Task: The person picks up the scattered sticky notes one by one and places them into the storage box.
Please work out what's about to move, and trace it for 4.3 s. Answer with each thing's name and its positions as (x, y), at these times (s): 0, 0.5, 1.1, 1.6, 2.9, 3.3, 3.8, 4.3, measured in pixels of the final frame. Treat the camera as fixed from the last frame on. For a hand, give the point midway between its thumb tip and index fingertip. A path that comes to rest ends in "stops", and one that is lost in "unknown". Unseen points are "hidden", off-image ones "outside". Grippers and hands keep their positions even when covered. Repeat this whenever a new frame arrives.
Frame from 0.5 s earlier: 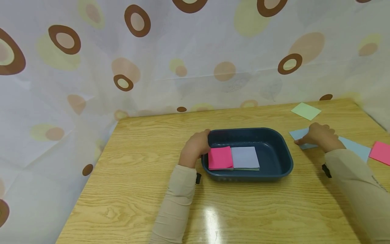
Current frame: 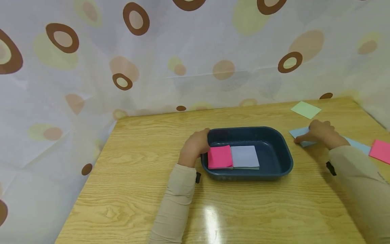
light blue sticky note pad: (303, 135) (302, 132) (276, 119) (251, 136) (242, 157) stops

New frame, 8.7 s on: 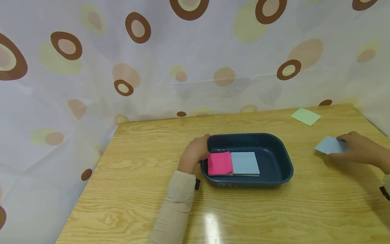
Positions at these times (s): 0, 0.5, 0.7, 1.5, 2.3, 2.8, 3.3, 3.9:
light blue sticky note pad: (332, 146) (314, 134) (305, 131) (266, 139) (246, 159) (242, 163) stops
right hand: (333, 147) (311, 136) (303, 136) (265, 144) (248, 161) (245, 165) stops

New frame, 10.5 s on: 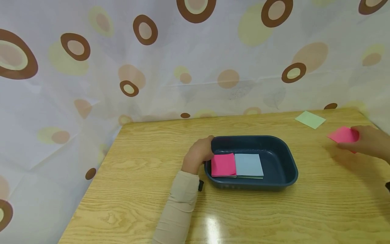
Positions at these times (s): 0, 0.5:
bright pink sticky note pad: (346, 138) (293, 127)
right hand: (342, 139) (289, 129)

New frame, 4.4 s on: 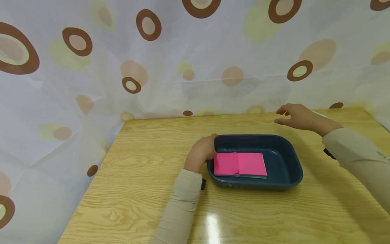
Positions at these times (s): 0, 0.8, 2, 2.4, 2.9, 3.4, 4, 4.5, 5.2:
pale green sticky note pad: hidden (310, 116) hidden (317, 125) (315, 123) (301, 117) (273, 117) (257, 127) (248, 143)
right hand: (276, 118) (306, 116) unknown

